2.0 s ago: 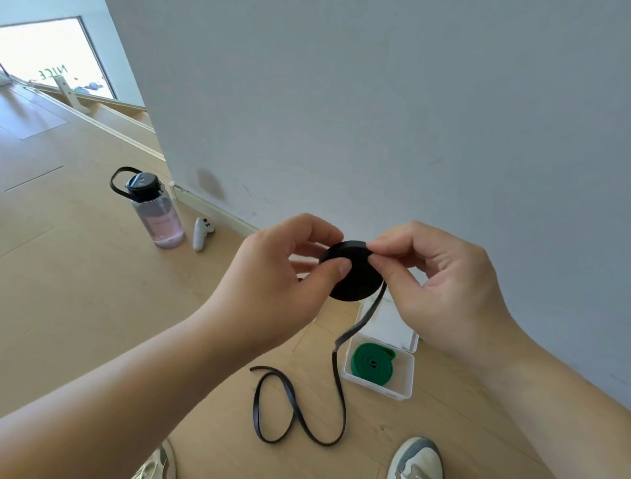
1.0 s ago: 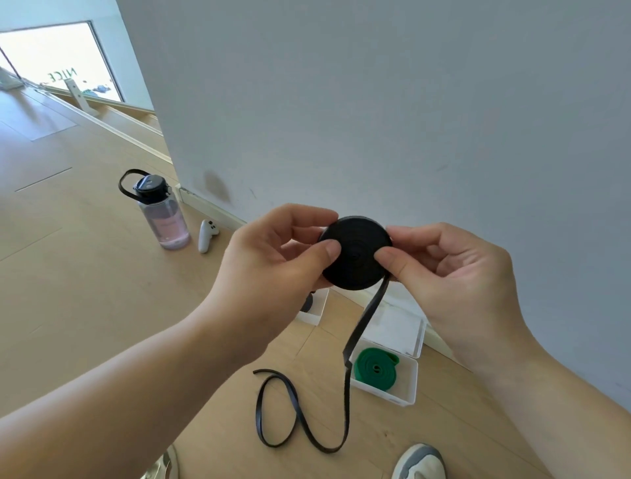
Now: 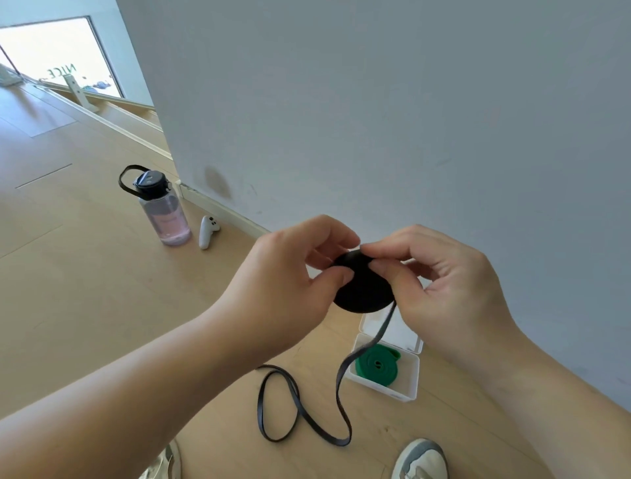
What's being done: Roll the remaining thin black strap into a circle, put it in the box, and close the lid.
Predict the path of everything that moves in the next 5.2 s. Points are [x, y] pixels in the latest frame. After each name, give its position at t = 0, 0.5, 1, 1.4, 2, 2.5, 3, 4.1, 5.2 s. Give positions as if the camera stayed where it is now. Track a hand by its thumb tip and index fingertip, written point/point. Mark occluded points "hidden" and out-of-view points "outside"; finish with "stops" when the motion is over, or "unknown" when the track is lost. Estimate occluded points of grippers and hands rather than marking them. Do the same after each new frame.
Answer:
thin black strap coil: [363, 282] [364, 272] [361, 258] [362, 268] [360, 277] [361, 284] [353, 253] [355, 270] [356, 252]
left hand: [342, 270]/[358, 243] [343, 265]/[357, 242] [334, 259]/[343, 232] [336, 260]/[349, 234] [335, 262]/[355, 243] [343, 274]/[358, 244] [328, 245]/[327, 236] [328, 256]/[349, 232] [326, 248]/[324, 226]
right hand: [380, 260]/[364, 250] [387, 260]/[373, 253] [389, 245]/[389, 233] [384, 253]/[379, 240] [379, 261]/[377, 250] [383, 260]/[365, 257] [385, 250]/[384, 236] [381, 257]/[384, 244] [390, 247]/[390, 226]

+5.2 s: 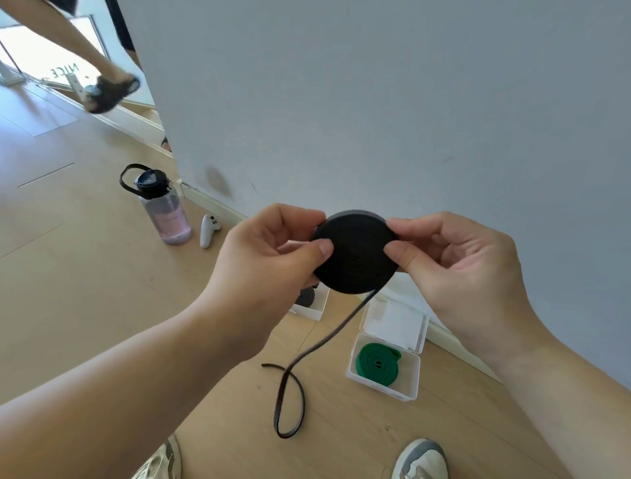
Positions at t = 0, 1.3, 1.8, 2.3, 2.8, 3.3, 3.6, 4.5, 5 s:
thin black strap coil: [355, 252] [355, 259] [356, 261] [354, 271] [360, 284] [365, 277] [358, 287] [353, 261] [354, 269]
left hand: [325, 248]/[323, 225] [320, 251]/[329, 225] [321, 248]/[333, 226] [326, 258]/[341, 245] [341, 264]/[354, 245] [335, 269]/[337, 249] [336, 265]/[357, 248] [322, 238]/[337, 213] [332, 250]/[345, 226]
right hand: [390, 246]/[389, 225] [386, 248]/[385, 231] [379, 256]/[380, 226] [372, 261]/[375, 239] [376, 265]/[366, 252] [381, 257]/[381, 247] [370, 263]/[365, 251] [383, 251]/[384, 228] [379, 252]/[380, 230]

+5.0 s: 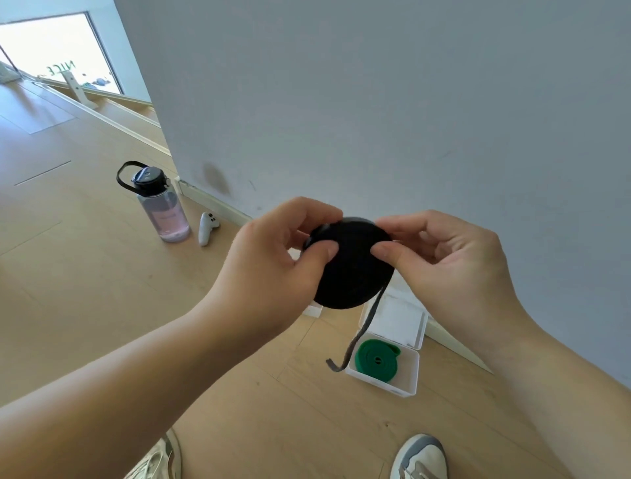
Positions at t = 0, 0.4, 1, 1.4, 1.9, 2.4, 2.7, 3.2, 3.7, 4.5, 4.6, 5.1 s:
thin black strap coil: [351, 264] [359, 281] [361, 279] [381, 252] [391, 249] [385, 269] [383, 258] [373, 240] [368, 262] [365, 274] [362, 274] [307, 248]
left hand: [329, 245]/[342, 221] [337, 264]/[352, 240] [341, 260]/[355, 237] [352, 223]/[362, 205] [363, 222]/[379, 201] [366, 247]/[384, 222] [358, 239]/[361, 216] [335, 222]/[343, 199] [341, 236]/[357, 212] [336, 244]/[349, 223] [331, 246]/[343, 227] [278, 234]/[282, 223]
right hand: [376, 247]/[377, 225] [381, 254]/[361, 243] [379, 257]/[365, 249] [411, 235]/[411, 220] [420, 234]/[423, 215] [405, 236]/[402, 227] [411, 238]/[405, 218] [410, 237]/[413, 214] [398, 241]/[401, 225] [391, 247]/[395, 236] [383, 251]/[388, 237] [311, 225]/[313, 219]

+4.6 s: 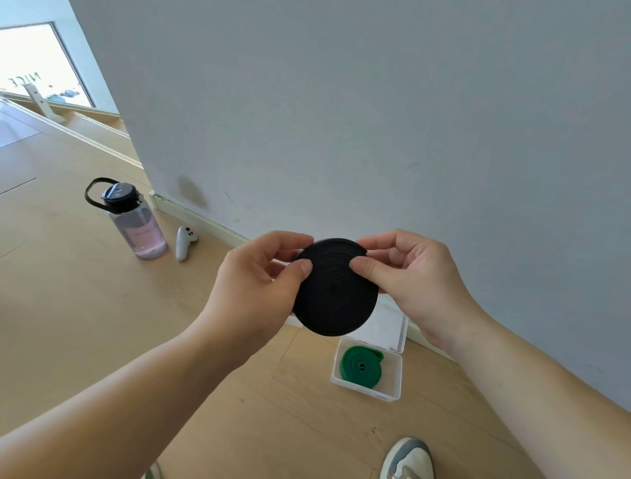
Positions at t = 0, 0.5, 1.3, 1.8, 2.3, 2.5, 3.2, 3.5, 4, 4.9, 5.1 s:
thin black strap coil: [334, 286] [282, 261] [280, 291] [282, 298] [280, 295] [280, 295] [278, 303] [272, 298] [275, 292] [270, 310] [270, 310]
left hand: [303, 261]/[313, 242] [252, 249]/[256, 238] [256, 294]/[258, 282] [268, 298]/[269, 286] [269, 297]/[267, 281] [269, 302]/[269, 286] [267, 292]/[268, 282] [262, 292]/[266, 277] [259, 293]/[259, 287] [255, 311]/[252, 314] [264, 319]/[270, 295]
right hand: [353, 263]/[358, 249] [285, 239]/[287, 232] [288, 280]/[289, 277] [293, 287]/[296, 285] [293, 284]/[295, 282] [293, 283]/[294, 281] [286, 290]/[286, 287] [278, 287]/[272, 286] [286, 283]/[286, 276] [275, 295]/[270, 294] [278, 297]/[270, 291]

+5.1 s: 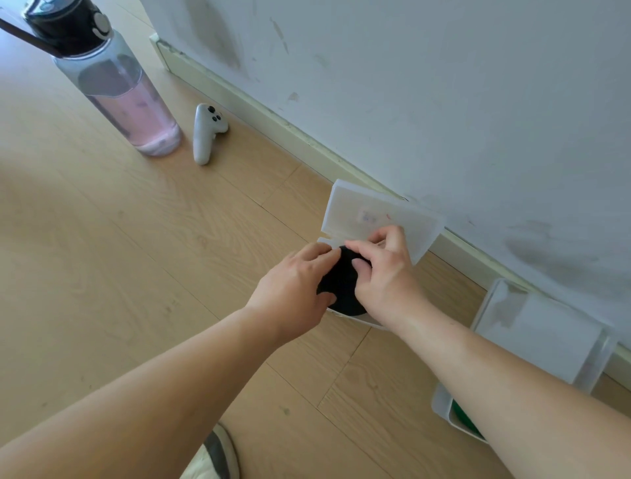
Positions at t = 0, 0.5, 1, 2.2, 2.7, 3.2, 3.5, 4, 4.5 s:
thin black strap coil: [343, 281] [353, 287] [354, 293] [358, 301] [361, 299] [363, 301] [363, 300] [353, 300] [350, 299]
small translucent lidded box with sticker: [355, 282] [355, 282] [355, 282] [355, 282] [355, 282] [355, 282] [355, 282] [370, 321] [341, 323]
left hand: [332, 296]/[345, 254] [339, 248]/[343, 254] [342, 254]/[345, 261] [347, 285]/[349, 275] [350, 320]/[352, 271] [359, 309]/[351, 277] [357, 298]/[355, 271] [339, 282]/[336, 257] [320, 330]/[326, 315]
right hand: [359, 259]/[345, 243] [381, 263]/[376, 268] [368, 275]/[367, 258] [377, 314]/[372, 273] [366, 311]/[366, 260] [364, 308]/[366, 259] [367, 311]/[368, 258] [374, 270]/[390, 211] [345, 352]/[355, 309]

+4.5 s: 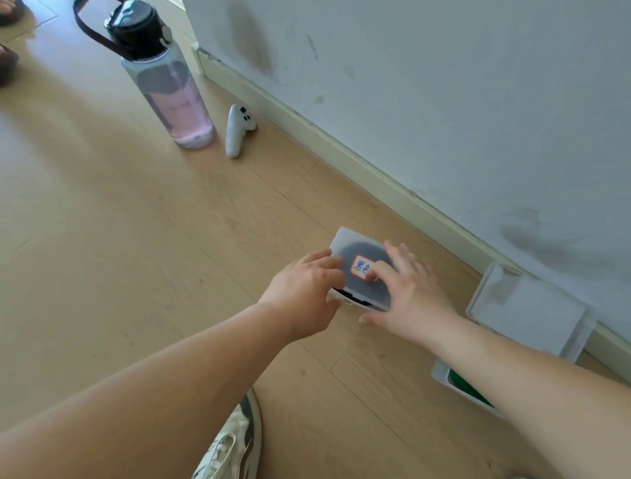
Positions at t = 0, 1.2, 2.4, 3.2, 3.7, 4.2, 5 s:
thin black strap coil: [364, 273] [363, 270] [357, 280] [358, 280] [357, 277] [364, 282] [379, 286]
small translucent lidded box with sticker: [364, 272] [375, 275] [365, 280] [367, 279] [366, 278] [369, 282] [384, 285]
left hand: [338, 296]/[343, 285] [358, 261]/[345, 226] [330, 261]/[336, 250] [334, 266]/[336, 249] [333, 258]/[332, 247] [355, 265]/[358, 241] [372, 271]/[377, 257]
right hand: [359, 317]/[367, 282] [376, 269]/[373, 244] [377, 270]/[366, 249] [372, 273]/[359, 244] [372, 271]/[356, 245] [376, 271]/[374, 250] [407, 285]/[399, 262]

